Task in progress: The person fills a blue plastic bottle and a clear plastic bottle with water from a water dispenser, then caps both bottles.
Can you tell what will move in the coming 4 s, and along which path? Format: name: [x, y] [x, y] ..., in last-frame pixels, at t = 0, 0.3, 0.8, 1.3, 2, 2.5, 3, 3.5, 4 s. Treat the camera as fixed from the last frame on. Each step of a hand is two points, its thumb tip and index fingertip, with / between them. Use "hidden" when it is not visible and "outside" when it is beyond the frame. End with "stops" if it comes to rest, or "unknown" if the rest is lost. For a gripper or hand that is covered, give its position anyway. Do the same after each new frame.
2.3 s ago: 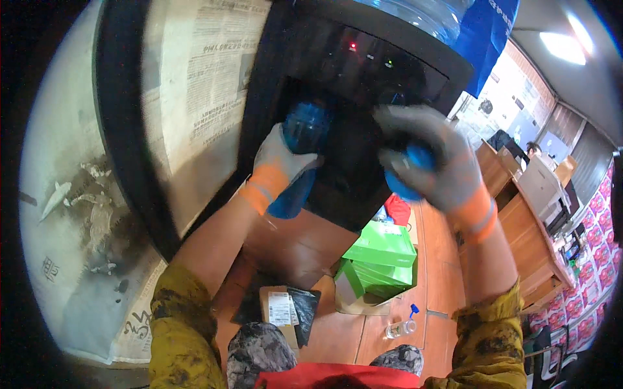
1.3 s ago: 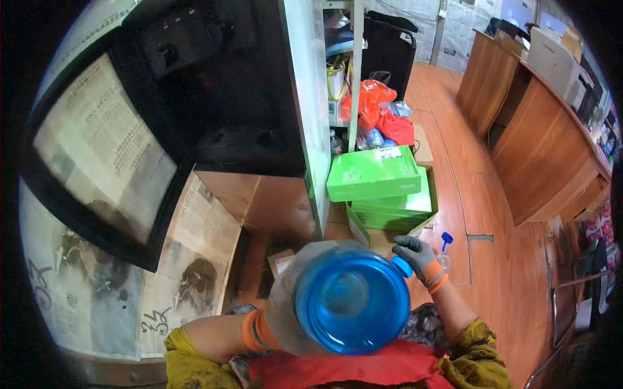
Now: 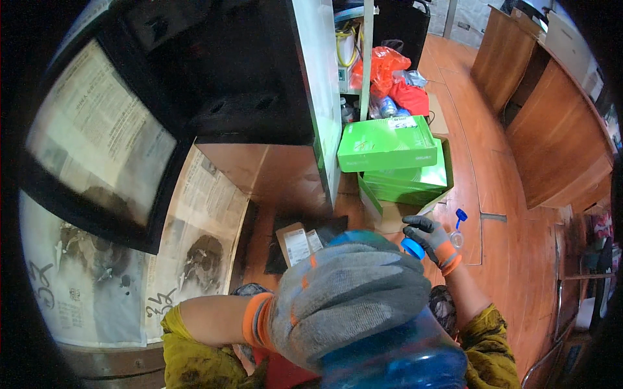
blue plastic bottle: [380, 326] [381, 310] [388, 290] [384, 272] [389, 282] [399, 292] [416, 326] [425, 325] [438, 344]
left hand: [376, 323]/[390, 300] [373, 330]/[401, 298] [381, 316]/[409, 271] [355, 301]/[379, 276] [367, 329]/[398, 286] [342, 127]/[298, 141] [363, 109]/[264, 145] [365, 138]/[271, 161] [393, 89]/[239, 159]

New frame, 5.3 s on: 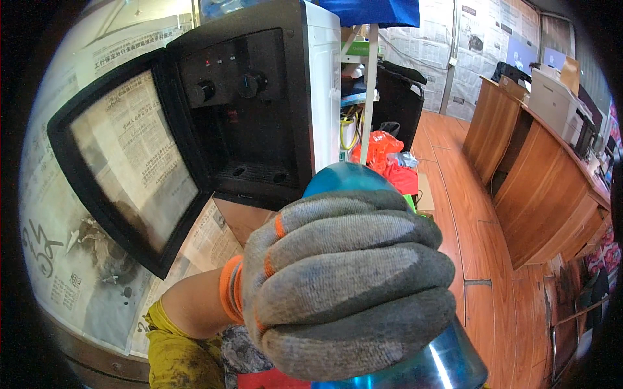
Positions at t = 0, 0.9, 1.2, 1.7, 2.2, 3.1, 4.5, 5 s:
blue plastic bottle: [375, 300] [379, 306] [389, 326] [356, 260] [356, 261] [375, 273] stops
light blue bottle cap: hidden hidden hidden [401, 299] [414, 256] [374, 249] [378, 256] [374, 259]
left hand: [352, 197]/[300, 219] [402, 298]/[381, 268] [395, 333]/[411, 283] [373, 288]/[359, 231] [370, 276]/[351, 238] [386, 292]/[371, 257] stops
right hand: [386, 294]/[384, 285] [386, 294]/[385, 285] [388, 293]/[386, 285] [403, 279]/[402, 271] [417, 232]/[415, 221] [373, 252]/[365, 234] [392, 269]/[380, 248] [389, 268]/[383, 241]

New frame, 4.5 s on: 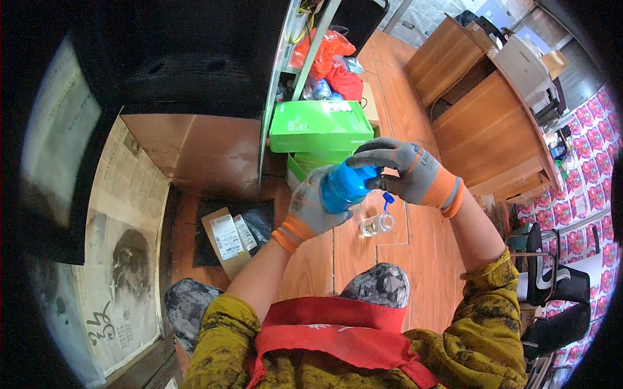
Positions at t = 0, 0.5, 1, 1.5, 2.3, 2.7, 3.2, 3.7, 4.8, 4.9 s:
blue plastic bottle: [341, 190] [341, 190] [337, 208] [310, 233] [309, 249] stops
light blue bottle cap: [361, 173] [357, 178] [354, 198] [314, 226] [319, 246] stops
clear bottle with tethered blue cap: [377, 225] [377, 225] [377, 225] [377, 225] [386, 214] [334, 162] [167, 66] [165, 14] [177, 14] [177, 18]
left hand: [348, 210]/[333, 169] [346, 209]/[329, 170] [340, 225]/[328, 191] [317, 247]/[298, 222] [291, 241]/[292, 218] [350, 208]/[329, 140] [193, 92]/[165, 81] [188, 33]/[143, 29] [196, 34]/[151, 29] [197, 34]/[153, 28]
right hand: [368, 188]/[354, 161] [366, 187]/[358, 153] [355, 210]/[356, 184] [387, 221]/[403, 208] [376, 224]/[395, 203] [339, 197]/[337, 130] outside unknown

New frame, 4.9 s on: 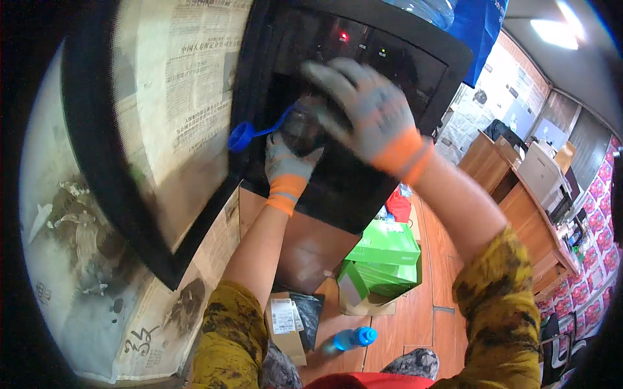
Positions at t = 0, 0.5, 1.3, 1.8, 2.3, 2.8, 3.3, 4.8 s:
clear bottle with tethered blue cap: [305, 127] [295, 125] [287, 125] stops
left hand: [318, 150]/[281, 124] [313, 148]/[279, 121] [316, 146]/[277, 119] [317, 144]/[278, 118] [314, 145]/[274, 118] [313, 142]/[273, 120] [318, 137]/[282, 108] [314, 130]/[280, 111]
right hand: [325, 118]/[317, 77] [362, 310]/[361, 297] [390, 290]/[387, 286] [389, 290]/[385, 287] [386, 292]/[383, 287] [385, 293]/[382, 288] stops

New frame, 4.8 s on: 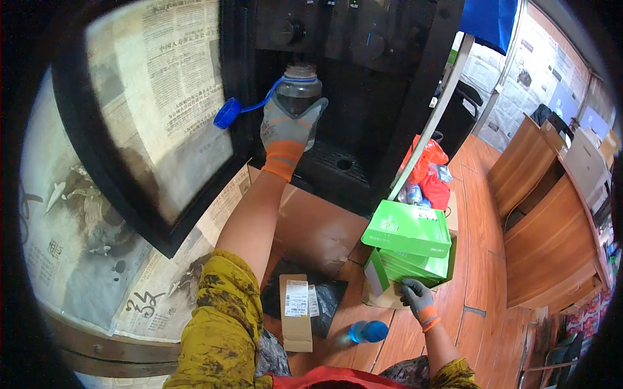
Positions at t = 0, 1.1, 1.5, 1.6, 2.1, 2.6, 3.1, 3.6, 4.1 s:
clear bottle with tethered blue cap: [298, 101] [298, 99] [298, 99] [298, 100] [298, 99] [299, 99] [299, 99] [304, 97] [312, 96]
left hand: [322, 104]/[287, 88] [323, 103]/[288, 87] [323, 102]/[284, 87] [324, 103]/[284, 88] [325, 103]/[286, 91] [326, 104]/[288, 91] [324, 104]/[283, 89] [330, 107]/[287, 91] [335, 109]/[290, 89]
right hand: [404, 288]/[402, 282] [402, 289]/[400, 283] [402, 290]/[400, 284] [402, 290]/[400, 284] [400, 291]/[398, 284] [400, 291]/[398, 285] [399, 291]/[397, 285] [394, 273]/[393, 255] [320, 80]/[303, 42]

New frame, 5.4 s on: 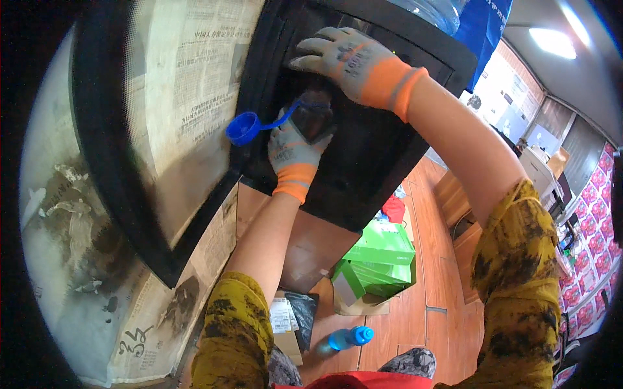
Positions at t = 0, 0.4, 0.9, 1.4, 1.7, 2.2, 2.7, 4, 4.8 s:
clear bottle with tethered blue cap: [311, 119] [305, 121] [292, 172] [355, 298] [397, 354] [406, 365] [401, 366] [386, 333] [376, 307]
left hand: [330, 134]/[289, 110] [326, 137]/[295, 110] [310, 195]/[285, 163] [375, 337]/[358, 276] [384, 338]/[391, 317] [390, 367]/[402, 339] [383, 365]/[391, 334] [378, 354]/[382, 314] [384, 330]/[386, 295]
right hand: [330, 67]/[292, 61] [373, 243]/[360, 214] [390, 290]/[388, 268] [388, 301]/[387, 285] [384, 306]/[383, 291] [386, 307]/[385, 293] [386, 308]/[384, 293] [377, 299]/[335, 253] [399, 295]/[393, 282]

